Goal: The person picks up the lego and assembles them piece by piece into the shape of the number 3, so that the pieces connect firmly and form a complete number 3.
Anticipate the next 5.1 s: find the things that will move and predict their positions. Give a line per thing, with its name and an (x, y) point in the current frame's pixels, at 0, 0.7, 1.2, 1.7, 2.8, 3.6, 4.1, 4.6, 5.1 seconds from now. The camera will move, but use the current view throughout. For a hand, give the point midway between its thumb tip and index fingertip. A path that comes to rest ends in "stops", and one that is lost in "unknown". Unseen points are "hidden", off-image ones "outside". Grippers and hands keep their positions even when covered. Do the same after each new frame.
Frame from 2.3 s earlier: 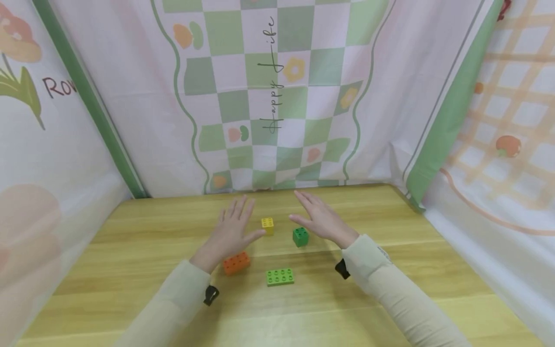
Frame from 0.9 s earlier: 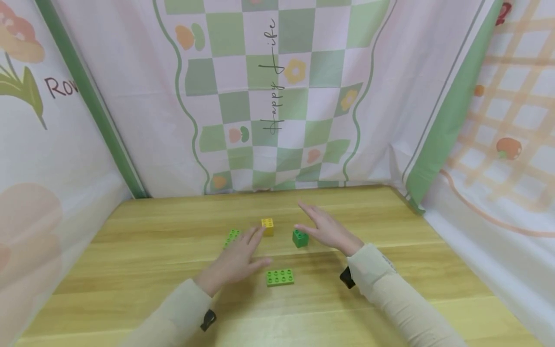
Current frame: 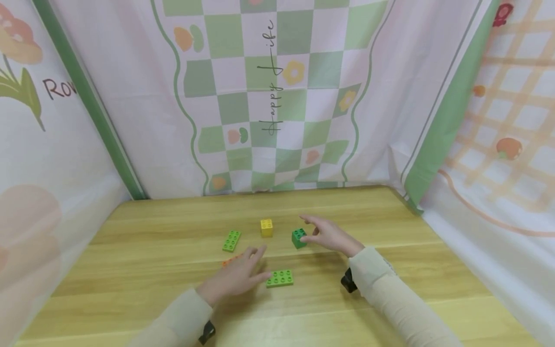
dark green square brick: (298, 238) (298, 238) (298, 238) (298, 238) (299, 237) (299, 235) (295, 236) (292, 241) (290, 246)
left hand: (280, 258) (284, 268) (285, 275) (283, 280) stops
right hand: (312, 227) (310, 231) (311, 231) (312, 232) (313, 232) (312, 230) (310, 231) (306, 236) (304, 242)

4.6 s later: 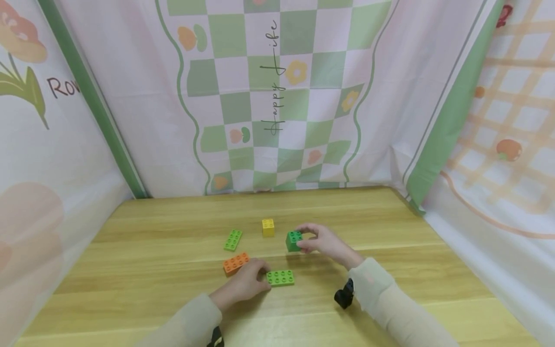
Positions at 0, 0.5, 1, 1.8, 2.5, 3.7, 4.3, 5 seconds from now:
dark green square brick: (294, 241) (291, 246) (289, 251) (286, 262) (286, 267) stops
right hand: (307, 236) (305, 242) (303, 247) (298, 257) (296, 264) (296, 269) stops

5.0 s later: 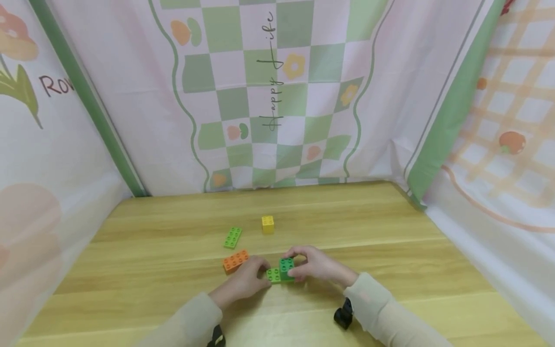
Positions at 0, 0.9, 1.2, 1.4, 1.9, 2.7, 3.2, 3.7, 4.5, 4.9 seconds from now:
left hand: (283, 276) (283, 277) (283, 274) (281, 270) (274, 267) (254, 258) (246, 259) (245, 263) (245, 261) (250, 259)

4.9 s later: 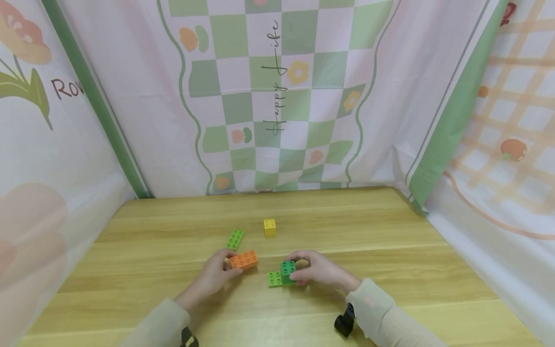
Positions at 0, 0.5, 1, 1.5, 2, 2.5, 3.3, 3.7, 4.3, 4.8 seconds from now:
orange rectangular brick: (244, 260) (253, 259) (264, 260) (272, 261) (279, 264) stops
left hand: (252, 261) (261, 260) (271, 261) (279, 261) (285, 263) (288, 264) (294, 266) stops

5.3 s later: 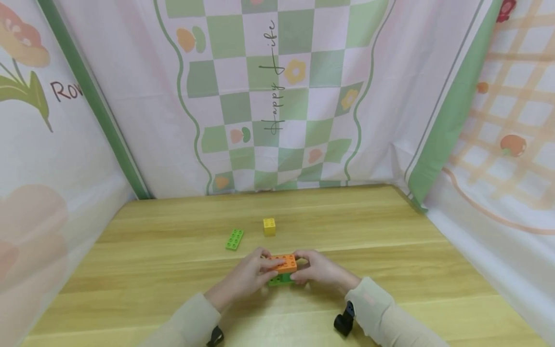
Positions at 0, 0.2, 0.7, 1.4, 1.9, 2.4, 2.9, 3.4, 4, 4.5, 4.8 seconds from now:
right hand: (299, 269) (299, 269) (299, 269) (300, 270) (300, 269) (307, 262) (312, 224) (300, 212) (289, 214) (287, 219) (286, 222)

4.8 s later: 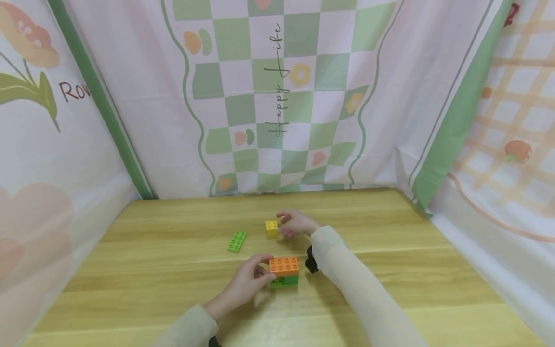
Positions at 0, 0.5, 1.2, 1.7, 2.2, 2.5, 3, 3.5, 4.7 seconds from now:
yellow square brick: (271, 229) (272, 228) (274, 228) (277, 225) (283, 224) (287, 227) (290, 232) (291, 246) (292, 256)
right hand: (289, 224) (287, 226) (288, 225) (292, 221) (298, 220) (301, 224) (304, 231) (306, 243) (305, 253)

